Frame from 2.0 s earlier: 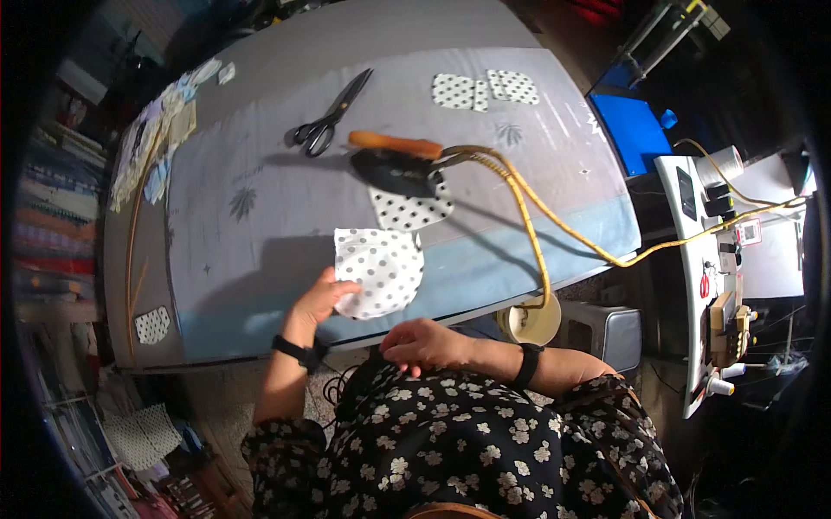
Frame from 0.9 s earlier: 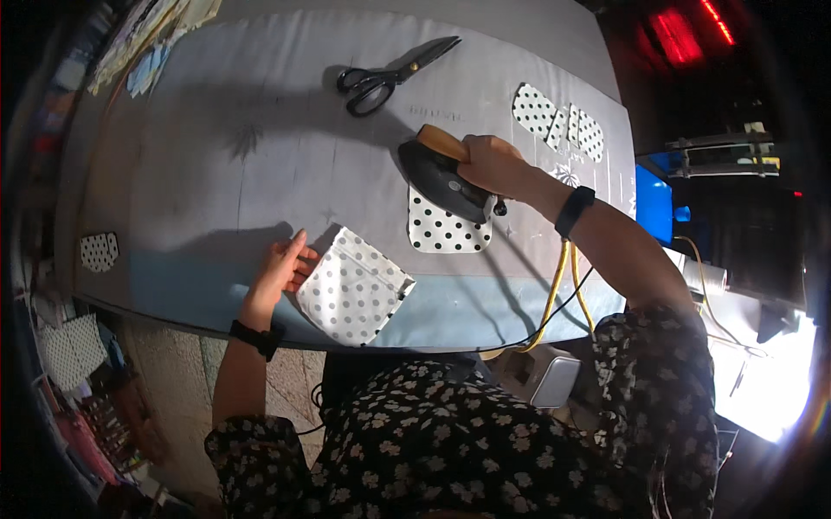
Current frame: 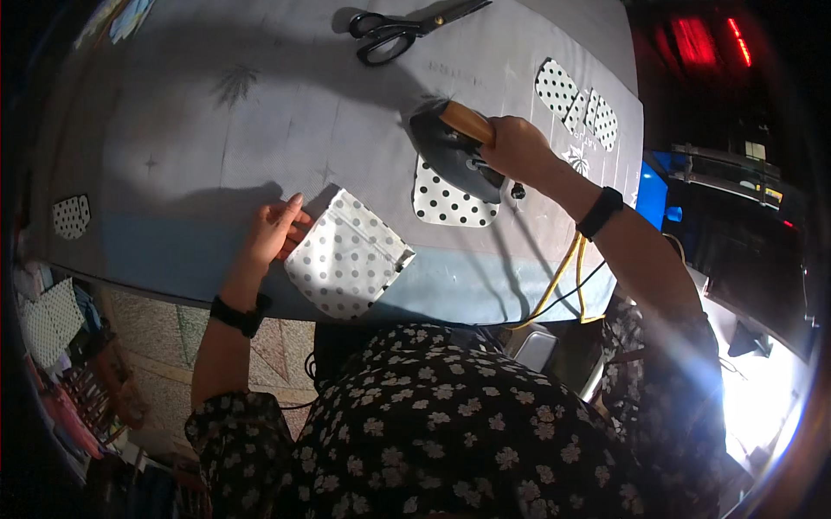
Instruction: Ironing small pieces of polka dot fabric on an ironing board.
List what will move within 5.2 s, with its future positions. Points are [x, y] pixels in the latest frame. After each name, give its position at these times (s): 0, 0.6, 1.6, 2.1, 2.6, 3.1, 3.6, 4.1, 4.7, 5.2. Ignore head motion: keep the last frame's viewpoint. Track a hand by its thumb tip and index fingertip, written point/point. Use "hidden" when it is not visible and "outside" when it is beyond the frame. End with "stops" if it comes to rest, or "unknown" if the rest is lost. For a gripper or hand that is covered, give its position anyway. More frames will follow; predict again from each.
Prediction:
black iron with wooden handle: [458, 147] [460, 148] [459, 150] [454, 145] [448, 145] [453, 144] [453, 144] [451, 147] [537, 208] [559, 205]
white polka dot fabric pocket: [348, 256] [350, 254] [352, 256] [359, 260] [368, 213] [354, 203] [326, 204] [327, 205] [337, 202] [448, 163]
left hand: [301, 195]/[305, 222] [303, 195]/[304, 221] [336, 196]/[322, 218] [361, 209]/[352, 208] [316, 187]/[313, 191] [298, 193]/[303, 190] [282, 198]/[283, 194] [293, 213]/[291, 205] [315, 203]/[311, 191] [455, 159]/[450, 144]
right hand: [487, 148]/[488, 139] [490, 149]/[489, 138] [490, 152]/[485, 140] [481, 145]/[485, 130] [475, 144]/[478, 132] [478, 148]/[484, 131] [478, 149]/[481, 133] [477, 147]/[479, 133] [563, 209]/[563, 193] [575, 209]/[586, 194]

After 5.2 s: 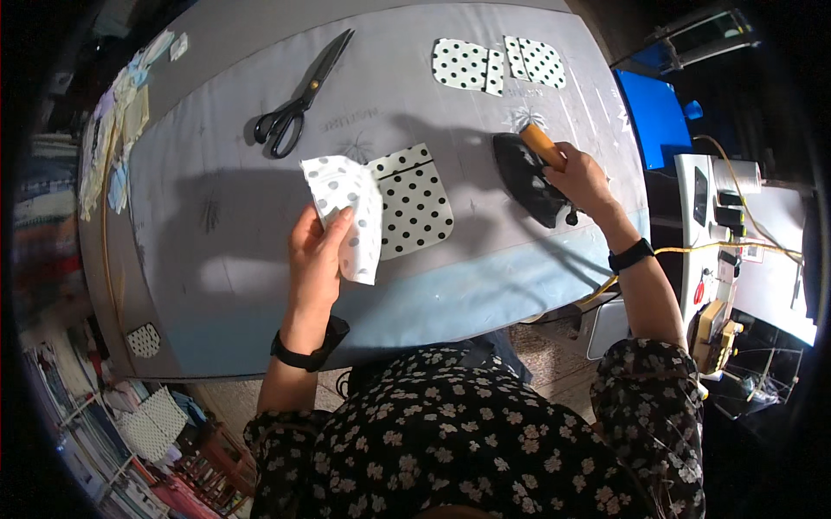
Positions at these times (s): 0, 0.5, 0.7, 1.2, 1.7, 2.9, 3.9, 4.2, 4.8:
white polka dot fabric pocket: [348, 214] [393, 205] [394, 209] [398, 217] [411, 224] [409, 225] [397, 206] stops
left hand: [347, 210]/[345, 196] [360, 207]/[358, 198] [341, 195]/[349, 204] [344, 210]/[351, 225] [366, 219]/[359, 231] [365, 220]/[359, 232] [409, 210]/[412, 183] stops
right hand: [547, 170]/[555, 147] [543, 178]/[553, 153] [517, 176]/[519, 147] [442, 198]/[449, 199] [451, 208]/[458, 209] [451, 199]/[456, 204] [440, 189]/[442, 172] [437, 186]/[438, 172] [432, 198]/[443, 200]

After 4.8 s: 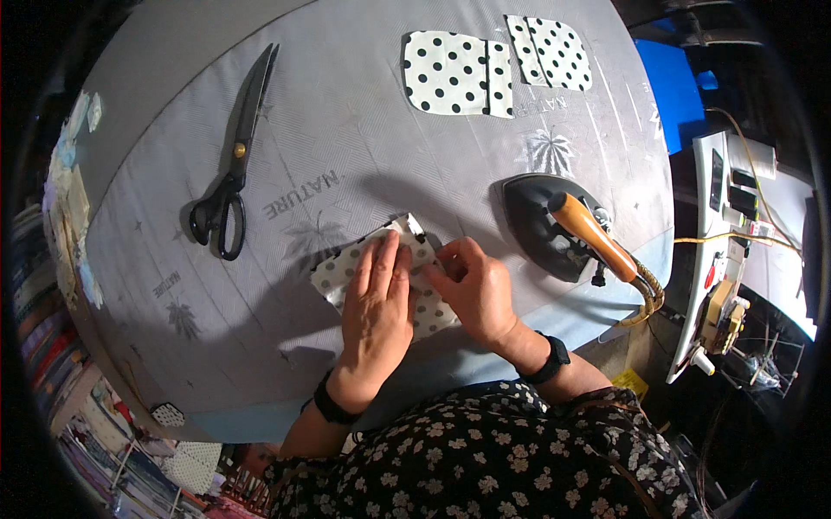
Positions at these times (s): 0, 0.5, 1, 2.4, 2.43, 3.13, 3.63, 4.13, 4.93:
black iron with wooden handle: [557, 227] [557, 227] [557, 227] [640, 216] [640, 216] [582, 251] [599, 250] stops
white polka dot fabric pocket: [388, 280] [382, 274] [444, 302] [543, 190] [546, 191] [575, 194] [563, 188] stops
left hand: [402, 290]/[404, 252] [433, 356]/[429, 340] [449, 337]/[452, 326] [504, 220]/[488, 203] [502, 220]/[488, 201] [551, 163]/[542, 136] [556, 156]/[564, 142] [552, 174]/[572, 151] [559, 179]/[576, 154]
right hand: [429, 272]/[442, 265] [432, 274]/[441, 269] [580, 262]/[597, 235] [654, 217]/[660, 195] [653, 216]/[659, 193] [588, 266]/[592, 257] [641, 205]/[624, 179] [596, 174]/[598, 161] [602, 181]/[600, 167]

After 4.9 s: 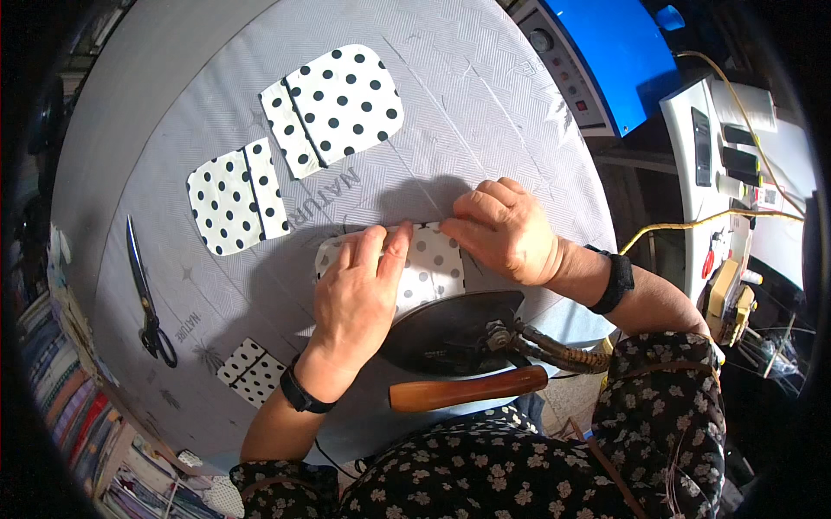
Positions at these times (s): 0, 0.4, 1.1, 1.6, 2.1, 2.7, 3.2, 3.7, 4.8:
black iron with wooden handle: [457, 341] [457, 341] [457, 341] [457, 341] [459, 338] [508, 242] [496, 234] [460, 232] [426, 232]
white polka dot fabric pocket: [400, 270] [400, 270] [400, 269] [398, 269] [397, 266] [399, 279] [397, 282] stops
left hand: [391, 265]/[407, 226] [396, 265]/[423, 224] [399, 268]/[428, 233] [397, 262]/[428, 221] [400, 253]/[438, 215] [401, 264]/[433, 222] [397, 271]/[403, 232] [355, 285]/[355, 251] [365, 372]/[362, 346]
right hand: [470, 240]/[455, 227] [477, 248]/[457, 227] [484, 248]/[458, 224] [484, 396]/[459, 361] [490, 349]/[489, 307] [542, 247]/[548, 208] [525, 246]/[527, 196] [494, 246]/[491, 207] [457, 226]/[451, 213]

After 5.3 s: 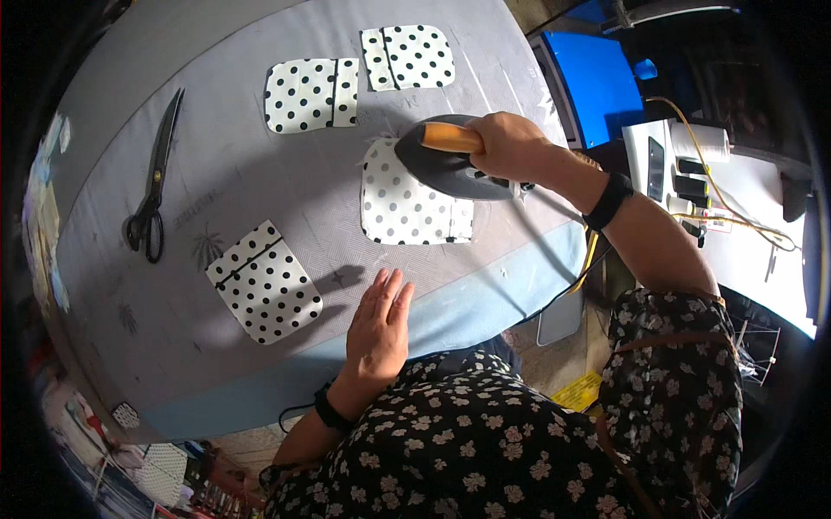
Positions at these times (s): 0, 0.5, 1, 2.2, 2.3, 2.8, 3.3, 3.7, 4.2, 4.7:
black iron with wooden handle: [456, 156] [457, 155] [456, 154] [452, 161] [459, 167] [501, 208] [514, 229] [514, 212] [534, 199] [534, 199]
white polka dot fabric pocket: [415, 193] [415, 193] [415, 193] [415, 193] [415, 193] [415, 193] [415, 193] [415, 193] [418, 191] [421, 239]
left hand: [402, 312]/[407, 285] [401, 311]/[406, 286] [401, 311]/[406, 286] [442, 290]/[453, 263] [433, 288]/[442, 263] [414, 291]/[422, 268] [400, 285]/[406, 264] [405, 273]/[414, 254] [429, 246]/[431, 241] [366, 222]/[375, 216]
right hand: [479, 154]/[468, 141] [480, 156]/[469, 141] [480, 154]/[471, 144] [474, 157]/[466, 147] [478, 162]/[471, 154] [520, 206]/[514, 199] [532, 231]/[543, 203] [528, 207]/[544, 194] [540, 219]/[558, 187] [465, 246]/[462, 228]

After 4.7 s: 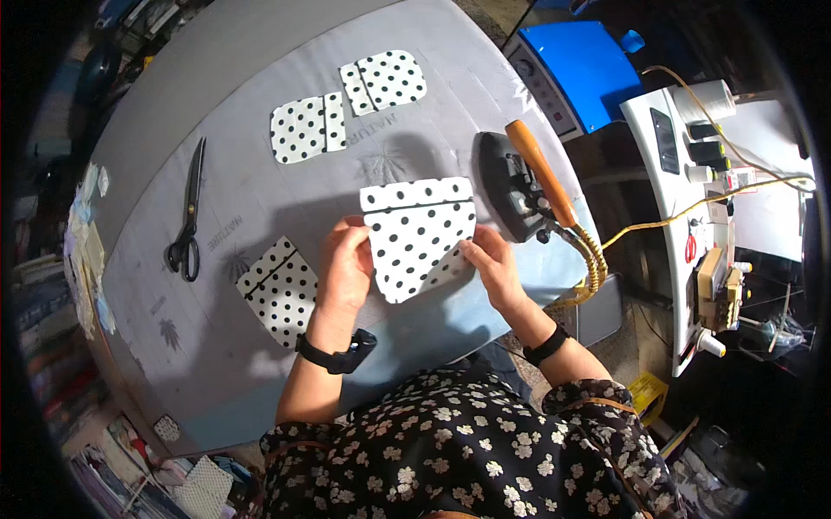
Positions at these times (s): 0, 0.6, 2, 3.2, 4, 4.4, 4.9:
black iron with wooden handle: [517, 184] [517, 184] [517, 184] [429, 228] [418, 216] [377, 217] [384, 266]
white polka dot fabric pocket: [417, 237] [398, 238] [403, 248] [393, 260] stops
left hand: [363, 226]/[372, 221] [370, 268]/[371, 271] [439, 252]/[443, 212] [404, 306]/[391, 271] [376, 269]/[358, 236] [370, 305]/[359, 275] [362, 335]/[344, 309]
right hand: [464, 242]/[463, 227] [450, 255]/[448, 269] [456, 303]/[451, 265] [461, 224]/[459, 197] [451, 220]/[434, 192] [400, 216]/[390, 199] [396, 272]/[386, 252]

